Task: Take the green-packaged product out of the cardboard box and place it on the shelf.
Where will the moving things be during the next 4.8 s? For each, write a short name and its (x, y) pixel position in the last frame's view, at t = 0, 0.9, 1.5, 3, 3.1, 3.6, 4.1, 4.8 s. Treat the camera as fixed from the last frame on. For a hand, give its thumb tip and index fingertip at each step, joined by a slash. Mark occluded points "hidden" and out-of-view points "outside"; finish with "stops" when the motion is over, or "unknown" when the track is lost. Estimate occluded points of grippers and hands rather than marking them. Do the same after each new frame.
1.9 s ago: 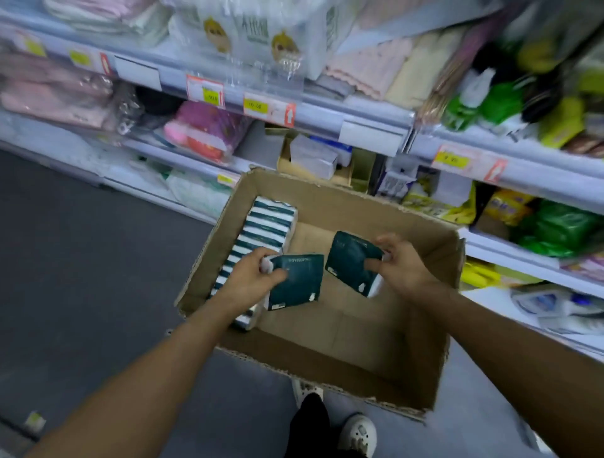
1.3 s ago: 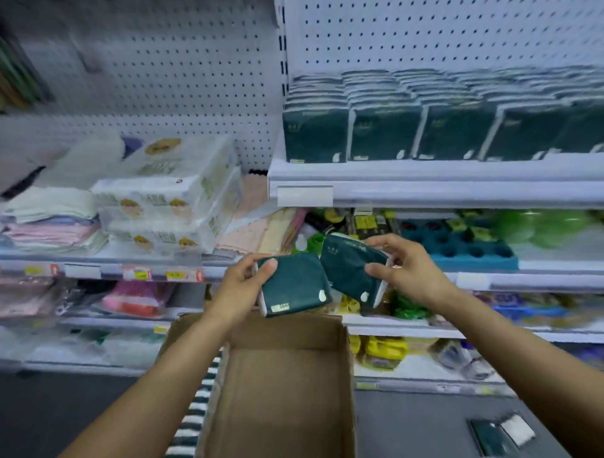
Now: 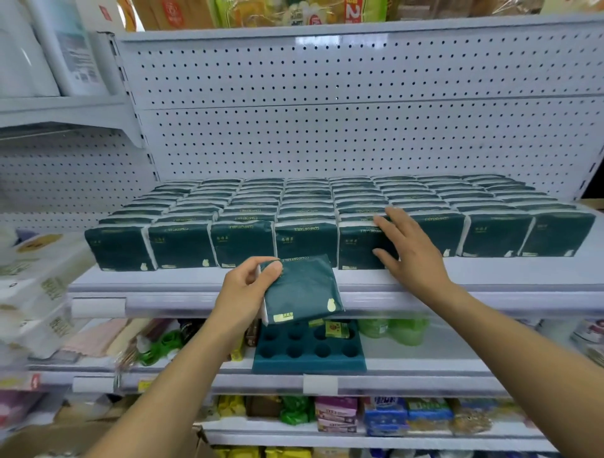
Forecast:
dark green tissue pack: (301, 289) (379, 287) (444, 244) hidden hidden hidden hidden hidden
left hand: (277, 261)/(281, 261) (364, 250)/(370, 244) (377, 255)/(379, 204) (156, 425)/(139, 374) (99, 457)/(82, 408) outside outside outside
right hand: (378, 251)/(379, 220) (382, 287)/(372, 254) (450, 253)/(451, 222) (202, 389)/(200, 350) (149, 417)/(149, 373) outside outside outside

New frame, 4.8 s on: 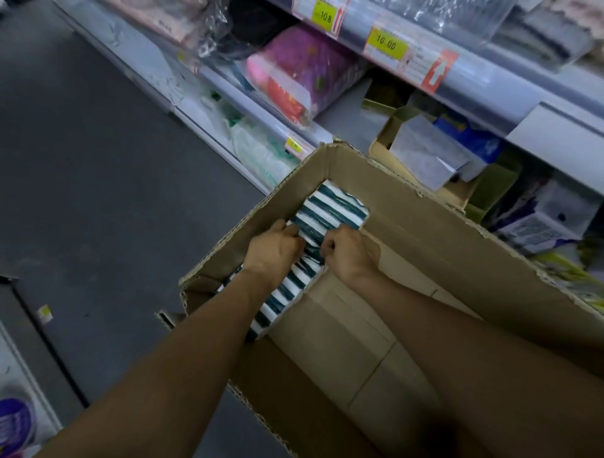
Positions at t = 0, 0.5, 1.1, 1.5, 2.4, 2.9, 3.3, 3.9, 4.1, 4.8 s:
dark green tissue pack: (319, 240) (368, 230) outside hidden hidden hidden hidden hidden hidden hidden
dark green tissue pack: (306, 252) (325, 258) hidden hidden hidden hidden hidden hidden hidden hidden
left hand: (288, 255)/(288, 259) (301, 236)/(295, 245) unknown
right hand: (329, 245)/(325, 248) (399, 227)/(399, 237) unknown

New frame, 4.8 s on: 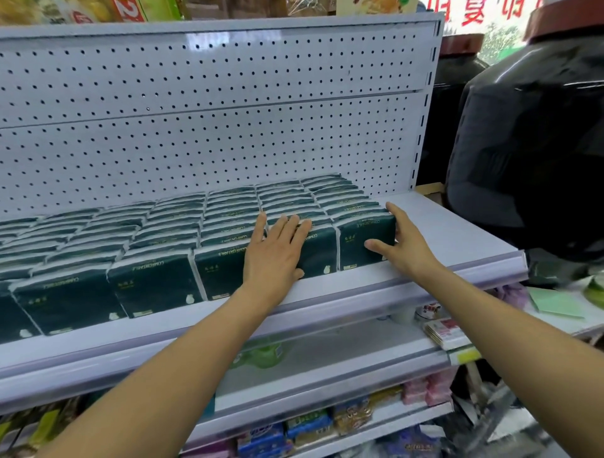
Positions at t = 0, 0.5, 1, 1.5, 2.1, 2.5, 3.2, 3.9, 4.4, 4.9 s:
left hand: (307, 262)/(308, 211) (314, 258)/(299, 207) (187, 452)/(162, 385) outside outside outside outside outside outside outside
right hand: (367, 242)/(386, 204) (376, 243)/(394, 204) (260, 406)/(260, 350) outside outside outside outside outside outside outside

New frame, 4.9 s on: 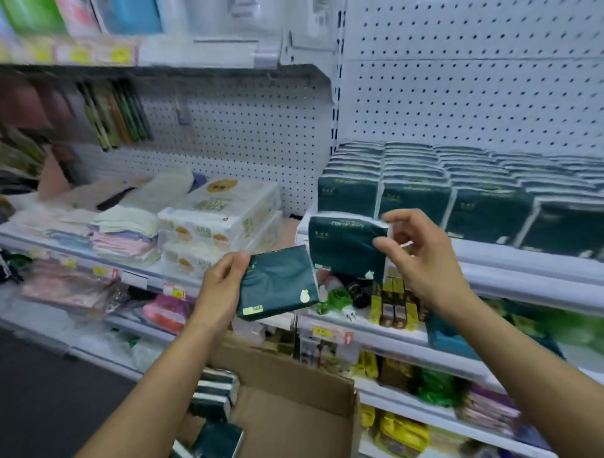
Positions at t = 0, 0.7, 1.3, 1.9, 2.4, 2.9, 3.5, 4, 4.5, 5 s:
dark green tissue pack: (348, 246) (341, 206) stops
dark green tissue pack: (277, 282) (287, 239) (329, 249) (413, 216) (408, 214) stops
dark green tissue pack: (218, 441) (218, 441) (218, 441) (218, 441) (218, 441) (218, 441) (218, 441) (218, 441) (219, 445) (249, 411)
dark green tissue pack: hidden hidden hidden hidden hidden hidden hidden (185, 453) outside (201, 415)
left hand: (247, 251)/(259, 264) (259, 204)/(269, 218) (317, 211)/(322, 211) (354, 216)/(310, 164) (355, 215)/(319, 166) (333, 223)/(306, 179) (193, 376)/(188, 347) (178, 447)/(185, 426) (176, 453)/(195, 436) (191, 421)/(191, 411)
right hand: (376, 238)/(382, 222) (365, 199)/(372, 186) (322, 241)/(323, 211) (412, 217)/(416, 192) (412, 212)/(411, 185) (372, 226)/(384, 194) (252, 375)/(257, 349) (235, 434)/(239, 417) outside/(236, 428) (245, 414)/(257, 398)

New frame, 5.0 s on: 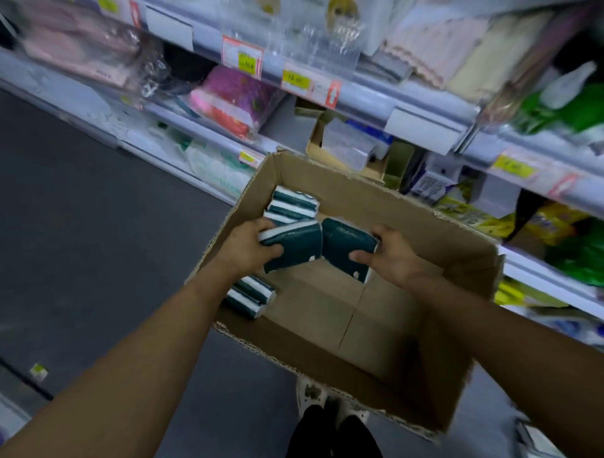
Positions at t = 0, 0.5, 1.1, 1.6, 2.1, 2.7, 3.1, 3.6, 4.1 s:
dark green tissue pack: (348, 249) outside hidden hidden hidden hidden hidden hidden hidden
dark green tissue pack: (293, 245) (493, 145) hidden hidden hidden hidden hidden hidden hidden
left hand: (281, 249)/(279, 238) (473, 115)/(481, 74) unknown
right hand: (348, 254)/(361, 237) outside unknown

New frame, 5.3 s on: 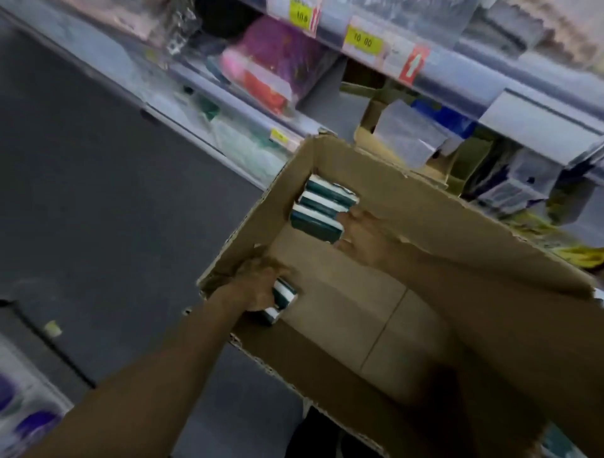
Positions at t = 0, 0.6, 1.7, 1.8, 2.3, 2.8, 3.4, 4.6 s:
dark green tissue pack: (316, 224) (335, 230) hidden hidden hidden hidden hidden hidden
dark green tissue pack: (281, 292) (299, 280) hidden hidden hidden hidden hidden hidden
left hand: (280, 308)/(290, 276) (293, 274)/(298, 256) unknown
right hand: (334, 242)/(340, 219) (350, 236)/(355, 222) unknown

